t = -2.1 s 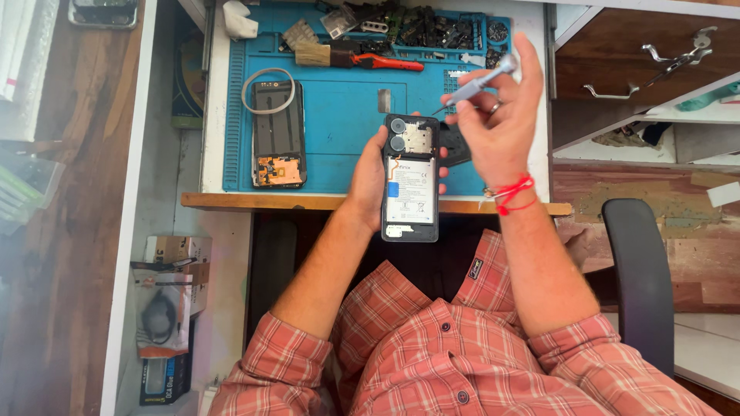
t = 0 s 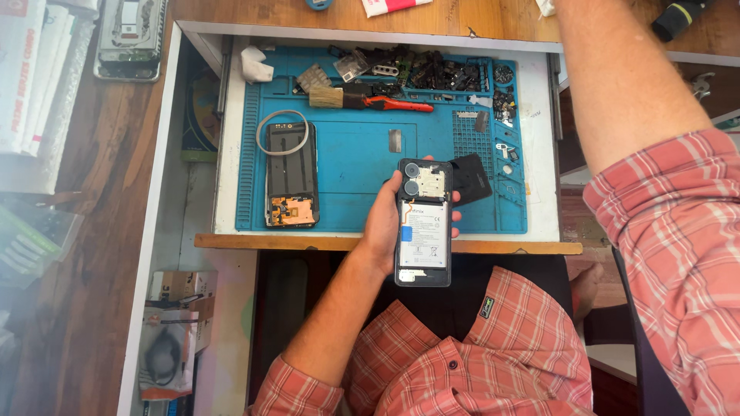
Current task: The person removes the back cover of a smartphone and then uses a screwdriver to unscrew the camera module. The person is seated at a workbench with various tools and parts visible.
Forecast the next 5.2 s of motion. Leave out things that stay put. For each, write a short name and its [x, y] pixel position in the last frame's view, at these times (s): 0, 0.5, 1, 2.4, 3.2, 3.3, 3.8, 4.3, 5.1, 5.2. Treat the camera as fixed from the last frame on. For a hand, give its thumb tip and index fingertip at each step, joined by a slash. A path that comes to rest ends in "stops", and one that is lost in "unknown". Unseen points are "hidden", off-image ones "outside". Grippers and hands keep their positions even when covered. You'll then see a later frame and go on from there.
silver-blue precision screwdriver: hidden hidden hidden [437, 153] [444, 150] [444, 150] [448, 148] [475, 135] [458, 145] [456, 147]
left hand: [396, 172]/[436, 158] [395, 171]/[434, 158] [395, 173]/[434, 160] [396, 176]/[444, 186] [398, 174]/[447, 185] [399, 175]/[449, 185] [399, 174]/[448, 185] [399, 173]/[445, 168] [397, 172]/[447, 179] [396, 172]/[446, 181]

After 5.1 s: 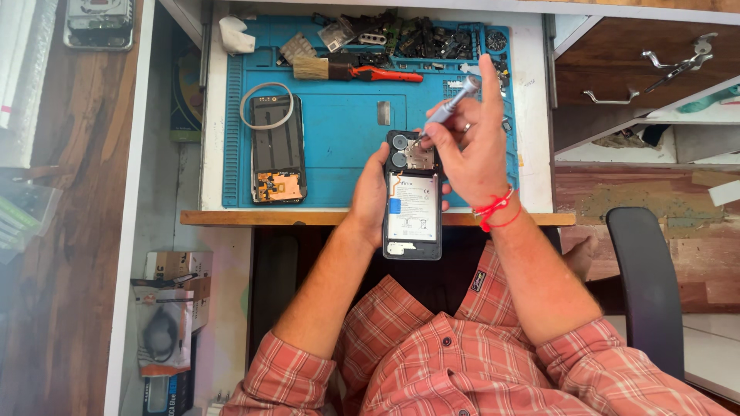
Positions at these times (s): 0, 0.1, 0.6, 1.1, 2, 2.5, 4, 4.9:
silver-blue precision screwdriver: [445, 111] [443, 113] [432, 117] [423, 123] [427, 124] [485, 107] [418, 142] [428, 141]
left hand: [385, 143]/[436, 149] [385, 143]/[435, 151] [385, 143]/[432, 151] [386, 143]/[437, 155] [386, 143]/[436, 154] [376, 143]/[422, 134] stops
right hand: [435, 128]/[480, 68] [430, 130]/[475, 69] [423, 137]/[451, 80] [423, 129]/[428, 98] [434, 134]/[447, 88] [473, 108]/[477, 98] [427, 145]/[427, 118] [436, 151]/[450, 107]

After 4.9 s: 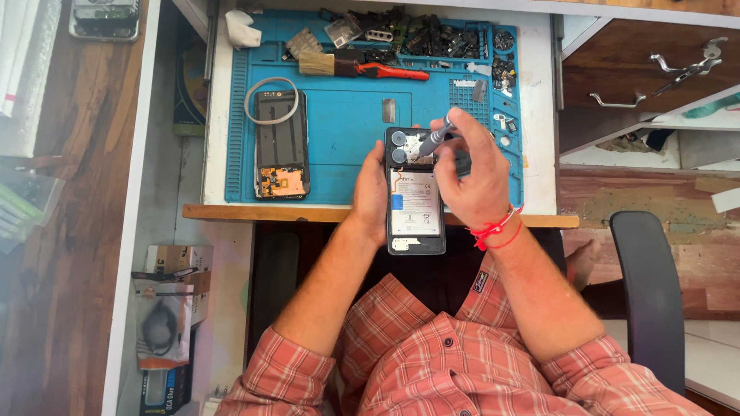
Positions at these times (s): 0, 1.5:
silver-blue precision screwdriver: [432, 140] [416, 126]
left hand: [381, 141]/[425, 131] [378, 144]/[420, 148]
right hand: [441, 150]/[456, 107] [411, 144]/[454, 83]

